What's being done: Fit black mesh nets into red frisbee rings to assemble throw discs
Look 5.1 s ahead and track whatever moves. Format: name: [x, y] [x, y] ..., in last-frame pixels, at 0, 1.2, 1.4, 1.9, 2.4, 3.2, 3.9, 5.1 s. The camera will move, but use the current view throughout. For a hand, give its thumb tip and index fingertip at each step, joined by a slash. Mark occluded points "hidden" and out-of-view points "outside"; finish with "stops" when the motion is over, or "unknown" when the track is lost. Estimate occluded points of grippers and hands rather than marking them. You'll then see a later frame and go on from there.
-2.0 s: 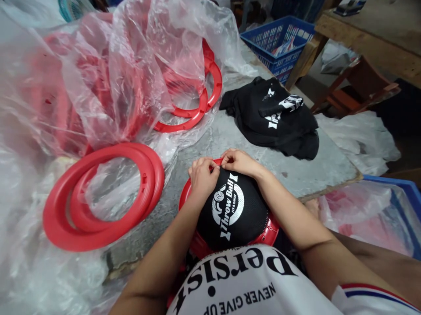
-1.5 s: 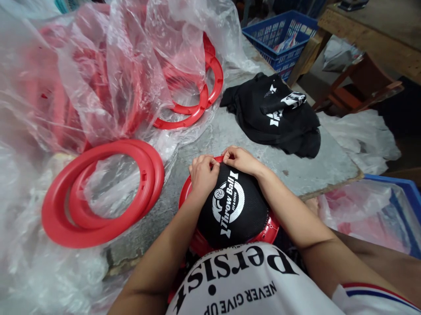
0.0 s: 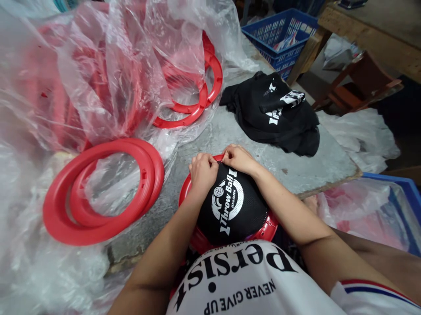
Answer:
left hand: [213, 162]/[214, 165] [209, 163]/[211, 165] [209, 163]/[212, 165] [209, 162]/[212, 164] [201, 165]/[209, 157] [211, 177]/[212, 170] [209, 166]/[212, 167] [208, 163]/[210, 167]
right hand: [226, 158]/[226, 162] [217, 161]/[218, 164] [217, 161]/[218, 164] [217, 159]/[218, 163] [218, 164]/[216, 163] [230, 167]/[228, 162] [217, 163]/[218, 165] [219, 160]/[220, 164]

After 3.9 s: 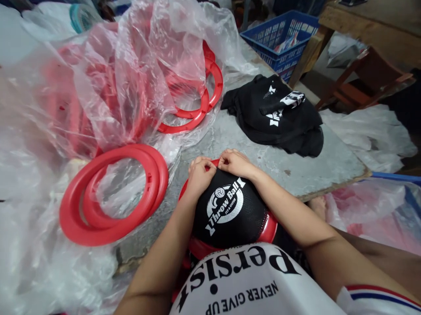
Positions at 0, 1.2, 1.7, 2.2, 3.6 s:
left hand: [212, 168]/[215, 169] [211, 166]/[213, 169] [206, 170]/[206, 171] [214, 181]/[214, 174] [223, 184]/[220, 172]
right hand: [220, 165]/[221, 167] [222, 163]/[222, 166] [222, 162]/[224, 165] [227, 166]/[230, 164] [218, 163]/[221, 167]

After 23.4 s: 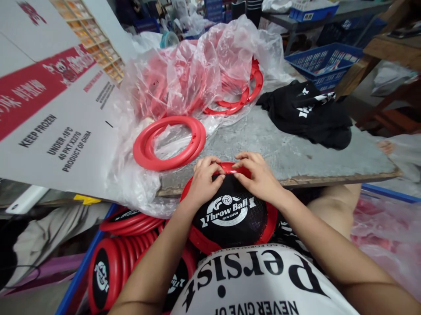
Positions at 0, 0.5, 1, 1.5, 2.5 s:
red ring disc with black Throw Ball mesh: [228, 212] [231, 212] [232, 211] [236, 209] [237, 209]
left hand: [222, 176]/[224, 175] [227, 170]/[228, 174] [230, 171]/[232, 174] [230, 175]/[233, 170] [228, 170]/[230, 173]
right hand: [238, 174]/[235, 170] [237, 172]/[239, 175] [242, 173]/[245, 176] [249, 172]/[251, 174] [237, 172]/[240, 173]

